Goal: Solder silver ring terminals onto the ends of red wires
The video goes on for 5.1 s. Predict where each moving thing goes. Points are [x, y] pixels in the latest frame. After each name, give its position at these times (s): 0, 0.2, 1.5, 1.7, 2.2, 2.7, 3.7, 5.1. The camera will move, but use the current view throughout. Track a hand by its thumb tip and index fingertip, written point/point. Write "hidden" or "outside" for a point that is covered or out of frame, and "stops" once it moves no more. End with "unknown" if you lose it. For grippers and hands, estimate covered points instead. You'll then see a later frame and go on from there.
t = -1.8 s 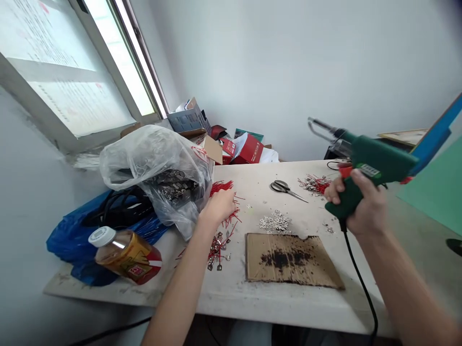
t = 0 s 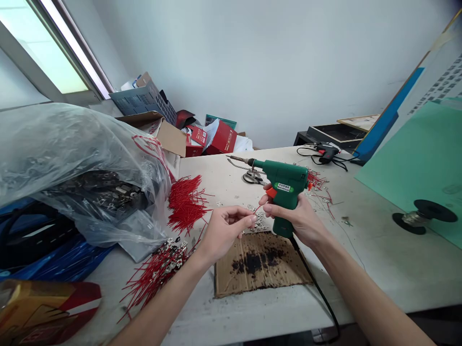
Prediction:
green soldering gun: [284, 181] [282, 184] [277, 185] [285, 179] [297, 175] [297, 175] [294, 178] [276, 187]
left hand: [260, 217]/[257, 222] [261, 220]/[258, 224] [256, 215]/[256, 217] [252, 242]/[251, 246] [255, 255]/[251, 256] [249, 225]/[254, 224] [251, 223]/[249, 227] [263, 222]/[260, 217]
right hand: [264, 207]/[264, 191] [262, 209]/[262, 193] [261, 210]/[257, 195] [270, 196]/[268, 190] [279, 188]/[277, 185] [280, 187]/[280, 185] [276, 188]/[277, 186] [260, 217]/[261, 201]

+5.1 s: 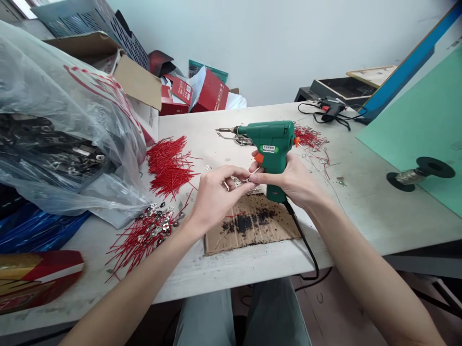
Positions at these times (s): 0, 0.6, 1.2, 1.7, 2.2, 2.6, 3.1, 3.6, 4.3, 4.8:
green soldering gun: [271, 141] [283, 135] [283, 135] [284, 135] [281, 136] [281, 136] [282, 135] [275, 142] [276, 142] [290, 133]
short red wire: [252, 174] hidden hidden hidden hidden hidden hidden [238, 179] [246, 190] [253, 182]
left hand: [253, 184]/[251, 179] [258, 216]/[254, 213] [252, 210]/[251, 210] [231, 215]/[235, 220] [230, 218]/[234, 221] [228, 218]/[230, 220] [229, 221]/[231, 221] [239, 193]/[237, 193] [250, 199]/[246, 199] [214, 174]/[221, 175]
right hand: [250, 177]/[252, 162] [264, 152]/[264, 153] [265, 152]/[264, 153] [266, 151]/[263, 153] [262, 155]/[261, 154] [262, 157]/[260, 154] [262, 156]/[261, 152] [245, 179]/[248, 156] [247, 189]/[246, 161] [259, 167]/[259, 150]

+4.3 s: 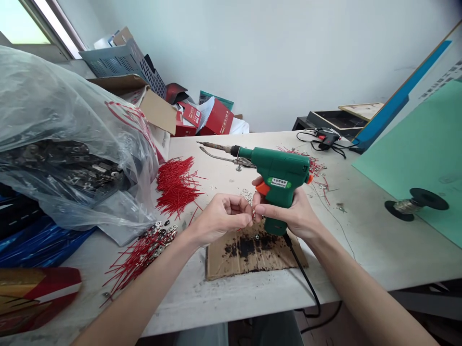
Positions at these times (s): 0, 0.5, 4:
green soldering gun: [280, 172] [292, 165] [298, 211]
short red wire: [253, 213] [259, 206] [252, 221]
left hand: [256, 223]/[251, 222] [222, 196]/[228, 198] [240, 225]/[237, 226]
right hand: [254, 214]/[252, 186] [265, 193]/[264, 176] [271, 231]/[275, 221]

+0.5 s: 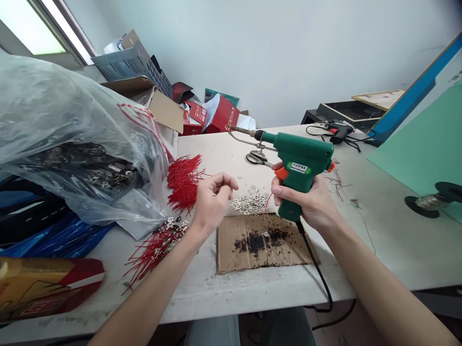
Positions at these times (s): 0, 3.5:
green soldering gun: [302, 159] [309, 206]
short red wire: [268, 201] [261, 216]
left hand: [230, 192]/[236, 193] [248, 221]/[246, 222]
right hand: [274, 188]/[273, 171] [280, 226]/[284, 217]

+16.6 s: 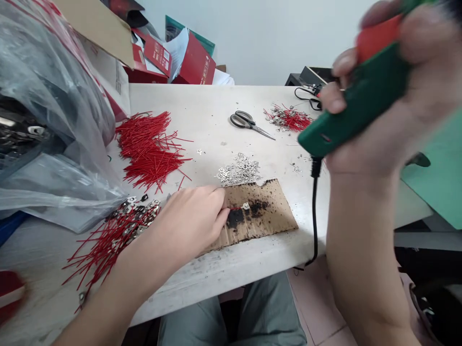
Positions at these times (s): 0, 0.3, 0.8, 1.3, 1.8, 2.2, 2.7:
green soldering gun: [383, 72] [319, 82] [295, 99] [291, 101] [286, 108] [292, 110] [292, 111]
short red wire: [234, 209] [235, 207] [236, 209] [235, 209] [194, 161] [172, 189] hidden
silver ring terminal: [245, 206] [248, 205] [249, 206] [248, 207] [216, 159] [196, 183] hidden
left hand: [223, 207]/[215, 215] [224, 208]/[216, 215] [226, 209]/[218, 217] [227, 207]/[217, 216] [185, 165]/[178, 175] [162, 195]/[154, 206] [109, 246]/[108, 255]
right hand: [381, 37]/[367, 33] [296, 92]/[289, 100] [278, 109]/[268, 113] [275, 114]/[267, 116] [271, 120]/[266, 121] [274, 120]/[271, 121] [276, 123]/[273, 122]

